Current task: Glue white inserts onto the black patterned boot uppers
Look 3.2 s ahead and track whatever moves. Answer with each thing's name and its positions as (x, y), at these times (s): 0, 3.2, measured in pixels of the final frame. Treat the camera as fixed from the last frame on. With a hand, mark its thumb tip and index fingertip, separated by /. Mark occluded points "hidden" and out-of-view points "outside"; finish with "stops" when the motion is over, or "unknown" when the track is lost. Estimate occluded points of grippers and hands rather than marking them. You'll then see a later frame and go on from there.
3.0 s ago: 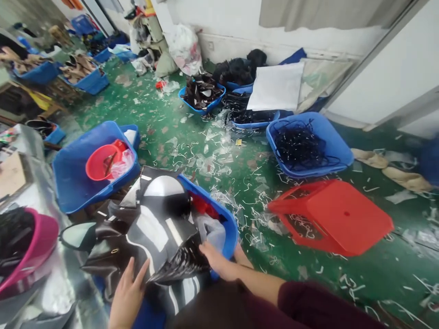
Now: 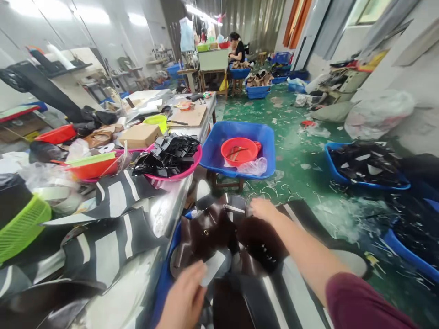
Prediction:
pile of dark boot uppers with white stripes: (254, 260) outside
left hand: (201, 285)/(205, 268) (235, 289)/(228, 253)

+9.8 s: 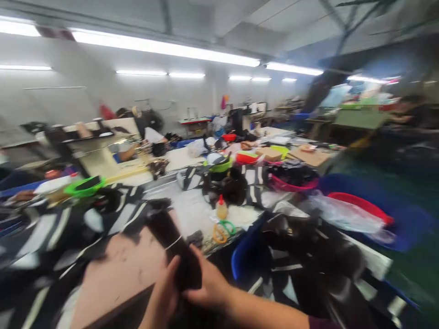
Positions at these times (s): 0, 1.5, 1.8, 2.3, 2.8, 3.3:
bundle of dark leather strips: (175, 247) (171, 227) (168, 222) (178, 220) (172, 221) (169, 222)
white tie string: (174, 243) (166, 229) (168, 219) hidden hidden hidden
left hand: (174, 257)/(173, 247) (159, 238)/(168, 225) (158, 237)/(174, 230) (166, 234)/(179, 233) (166, 229)/(173, 232) (164, 232)/(170, 236)
right hand: (181, 304)/(185, 248) (177, 231)/(174, 233) (177, 216)/(181, 220) (238, 211)/(235, 210) (226, 222)/(228, 222) (212, 242)/(213, 243)

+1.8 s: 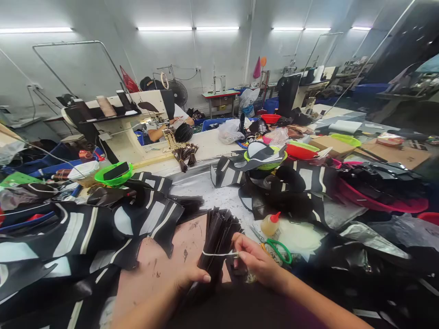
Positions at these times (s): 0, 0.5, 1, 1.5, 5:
bundle of dark leather strips: (215, 249) (227, 245) (215, 243) (212, 243) hidden
left hand: (208, 280)/(223, 260) (215, 270)/(229, 264) (213, 257)/(219, 257) (209, 259)/(214, 261) unknown
right hand: (238, 256)/(241, 259) (298, 228)/(292, 226) (274, 233)/(276, 235) (271, 275)/(273, 278) unknown

